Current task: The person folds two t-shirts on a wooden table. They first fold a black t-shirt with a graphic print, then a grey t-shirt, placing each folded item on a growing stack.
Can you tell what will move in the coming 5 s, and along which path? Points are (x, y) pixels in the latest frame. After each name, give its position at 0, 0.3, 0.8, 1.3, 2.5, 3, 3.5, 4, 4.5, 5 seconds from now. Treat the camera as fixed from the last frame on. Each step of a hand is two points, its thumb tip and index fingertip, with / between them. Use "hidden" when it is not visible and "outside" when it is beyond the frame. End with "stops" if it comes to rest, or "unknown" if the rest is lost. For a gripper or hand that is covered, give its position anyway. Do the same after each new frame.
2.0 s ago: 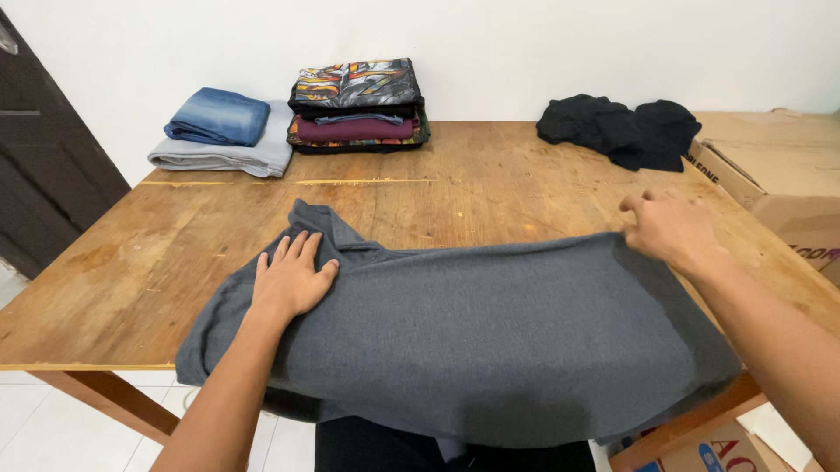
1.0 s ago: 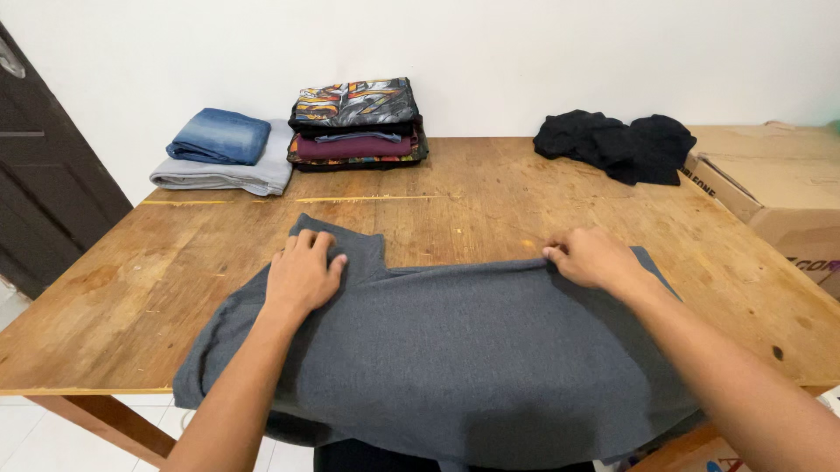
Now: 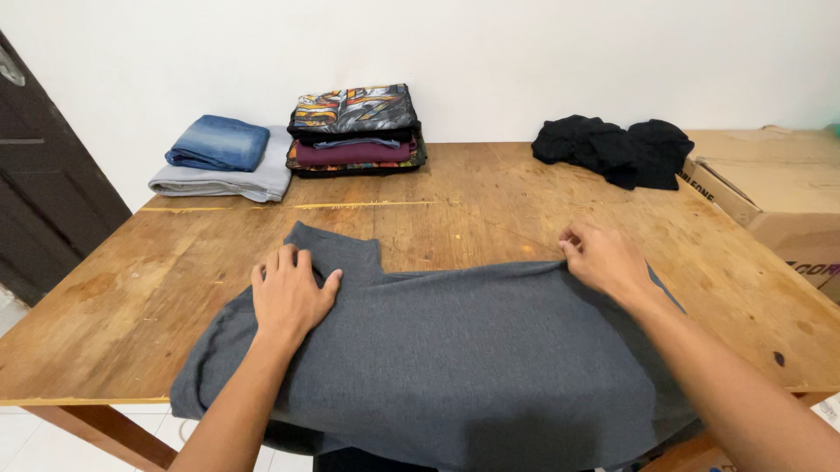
grey t-shirt: (449, 363) (455, 359) (453, 341) (457, 317) (460, 306) (458, 307) (455, 310) stops
left hand: (338, 274)/(305, 257) (346, 280)/(318, 259) (354, 259)/(325, 234) (362, 236)/(334, 215) (306, 258)/(274, 249) (307, 280)/(277, 257) (307, 277)/(277, 260) (309, 233)/(292, 228) (302, 230)/(285, 228) (292, 239)/(276, 235)
right hand: (565, 246)/(566, 242) (541, 272)/(562, 252) (536, 254)/(557, 234) (529, 232)/(550, 216) (548, 246)/(566, 224) (566, 250)/(582, 231) (565, 248)/(580, 228) (560, 221)/(567, 202) (566, 212)/(553, 193) (599, 220)/(598, 194)

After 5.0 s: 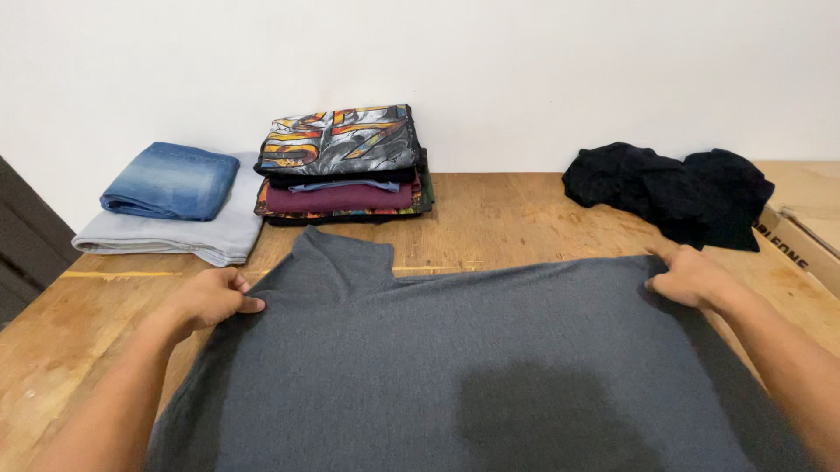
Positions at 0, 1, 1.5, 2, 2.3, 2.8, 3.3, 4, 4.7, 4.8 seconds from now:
grey t-shirt: (459, 380) (472, 373) (466, 379) (473, 407) (476, 431) outside (485, 469) stops
left hand: (263, 305)/(244, 298) (315, 242)/(312, 241) (271, 222)/(268, 220) (255, 264)/(237, 274) (234, 302)/(209, 314) (191, 435)/(154, 434) outside (290, 422)/(260, 367) (220, 369)/(159, 370) (216, 370)/(162, 377)
right hand: (653, 284)/(649, 245) (632, 273)/(631, 267) (632, 261)/(648, 259) (669, 295)/(688, 296) (693, 329)/(710, 331) (715, 372)/(723, 367) (725, 462)/(720, 439) (586, 417)/(597, 357) (716, 343)/(751, 336) (713, 347)/(740, 353)

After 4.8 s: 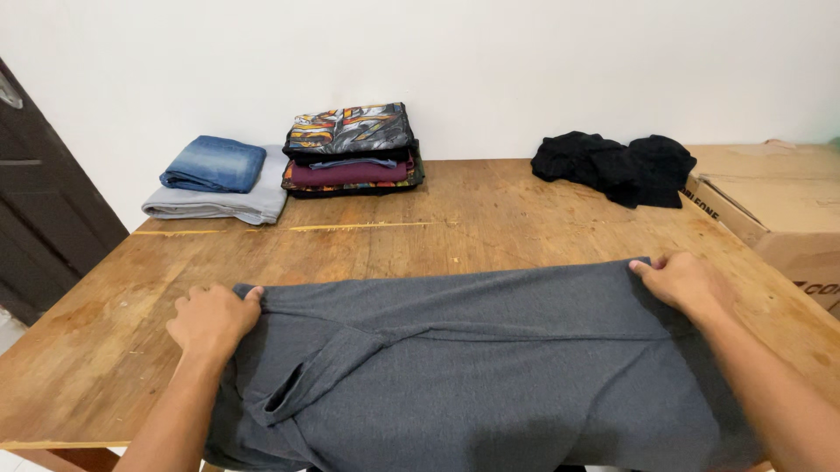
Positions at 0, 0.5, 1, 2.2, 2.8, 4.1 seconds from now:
left hand: (260, 290)/(218, 298) (253, 274)/(233, 287) (247, 268)/(239, 283) (266, 290)/(234, 263) (334, 308)/(326, 289) (326, 308)/(298, 281)
right hand: (635, 266)/(657, 273) (637, 265)/(648, 240) (642, 252)/(639, 248) (623, 262)/(624, 243) (537, 276)/(541, 261) (541, 278)/(552, 262)

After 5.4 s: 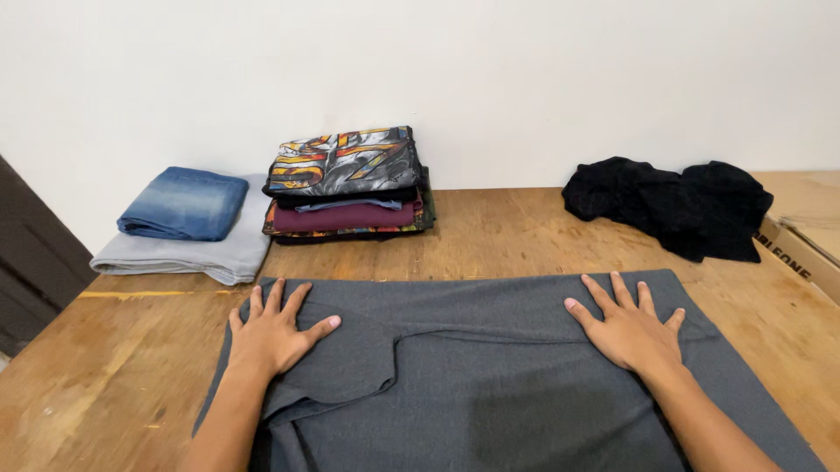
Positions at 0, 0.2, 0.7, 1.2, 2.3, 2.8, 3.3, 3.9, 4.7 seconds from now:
left hand: (336, 322)/(304, 285) (337, 320)/(306, 282) (409, 368)/(377, 316) (391, 385)/(387, 337) (316, 382)/(264, 354) (312, 400)/(266, 357) (287, 428)/(226, 380) (329, 449)/(311, 389) outside
right hand: (570, 303)/(589, 276) (567, 309)/(588, 280) (503, 336)/(508, 295) (497, 361)/(482, 329) (606, 362)/(620, 324) (643, 378)/(671, 343) (648, 376)/(695, 346) (602, 400)/(622, 350) outside

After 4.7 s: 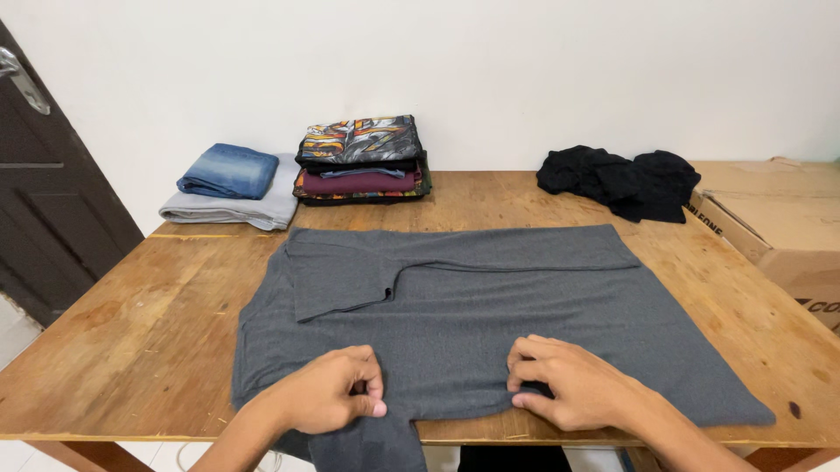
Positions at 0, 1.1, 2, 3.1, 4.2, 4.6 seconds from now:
grey t-shirt: (466, 324) (469, 310) (469, 301) (466, 299) (460, 301) (470, 291)
left hand: (381, 413)/(369, 401) (368, 416)/(367, 394) (341, 315)/(336, 312) (267, 236)/(310, 237) (314, 259)/(284, 264) (313, 300)/(272, 310)
right hand: (513, 406)/(515, 392) (519, 375)/(499, 356) (613, 373)/(584, 349) (668, 274)/(669, 278) (634, 286)/(619, 271) (553, 299)/(548, 285)

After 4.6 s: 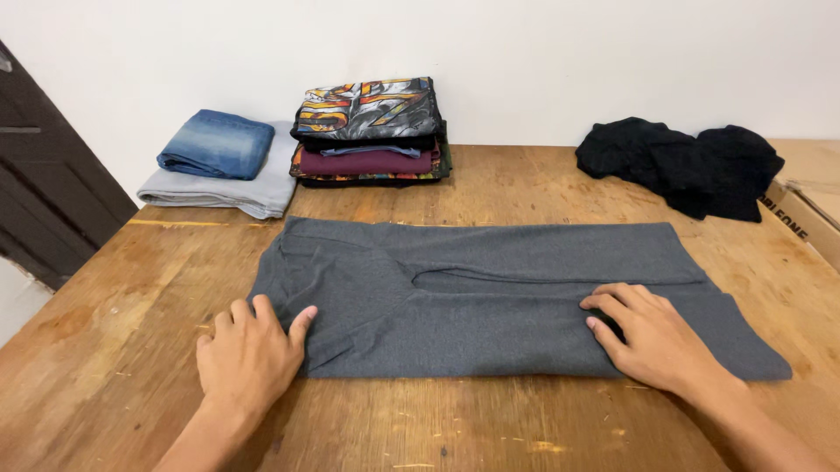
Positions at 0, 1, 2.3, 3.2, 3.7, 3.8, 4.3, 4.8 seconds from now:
grey t-shirt: (492, 302) (490, 300) (483, 303) (479, 303) (475, 303) (475, 298) (439, 303) (430, 306)
left hand: (308, 316)/(260, 327) (307, 260)/(281, 275) (355, 301)/(330, 259) (482, 289)/(459, 253) (561, 232)/(562, 232) (540, 220)/(566, 223) (488, 252)/(557, 253) (488, 247)/(535, 239)
right hand: (594, 322)/(587, 303) (589, 327)/(585, 305) (633, 307)/(641, 276) (684, 275)/(706, 281) (678, 252)/(699, 254) (657, 241)/(678, 242) (536, 264)/(544, 272) (529, 272)/(531, 244)

